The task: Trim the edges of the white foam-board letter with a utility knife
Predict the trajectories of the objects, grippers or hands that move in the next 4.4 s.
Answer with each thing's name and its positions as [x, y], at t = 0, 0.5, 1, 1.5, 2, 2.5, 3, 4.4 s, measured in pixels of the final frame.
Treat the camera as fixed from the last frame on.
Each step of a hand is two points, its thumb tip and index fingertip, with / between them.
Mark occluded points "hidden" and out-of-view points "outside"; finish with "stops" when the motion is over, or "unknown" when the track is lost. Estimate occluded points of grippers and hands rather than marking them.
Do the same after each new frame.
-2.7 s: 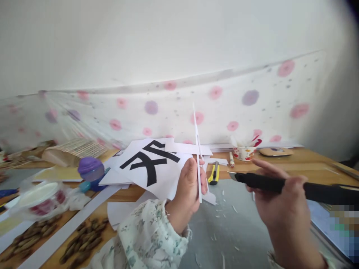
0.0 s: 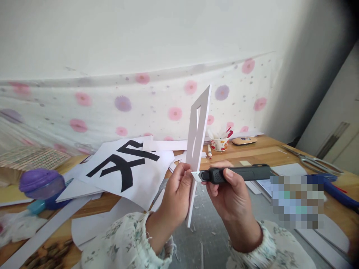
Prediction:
white foam-board letter: [196, 153] [208, 168] [214, 176] [215, 178] [215, 179] [217, 180] [218, 181] [226, 189]
black utility knife: [234, 174] [252, 167] [272, 163] [277, 161] [280, 160] [285, 161] [290, 160] [306, 162]
left hand: [191, 169]/[194, 176] [204, 181]/[206, 187] [210, 187]/[211, 195] [209, 189]/[209, 196] [209, 190]/[210, 196] [210, 194]/[211, 199] [212, 195]/[211, 200] [221, 205]/[220, 212]
right hand: [225, 169]/[216, 168] [246, 159]/[236, 159] [266, 154]/[254, 153] [270, 152]/[258, 151] [272, 152]/[260, 150] [276, 152]/[263, 150] [280, 151]/[270, 153] [297, 149]/[288, 160]

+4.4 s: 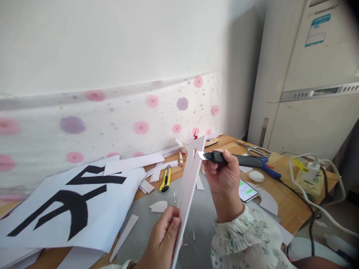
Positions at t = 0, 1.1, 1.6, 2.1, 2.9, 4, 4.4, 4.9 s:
white foam-board letter: [186, 197] [190, 201] [188, 200] [158, 186] [141, 180] [127, 199] stops
black utility knife: [230, 159] [244, 154] [245, 153] [220, 164] [172, 192] [171, 219] [171, 233] [171, 230]
left hand: [180, 216]/[184, 223] [182, 224]/[182, 238] [178, 229]/[178, 242] [159, 215]/[159, 215] [144, 204]/[148, 201] [127, 201]/[136, 197] [126, 203]/[133, 203] [128, 202]/[131, 205]
right hand: [224, 150]/[220, 160] [239, 145]/[235, 156] [242, 142]/[236, 153] [218, 155]/[215, 164] [170, 183]/[162, 190] unknown

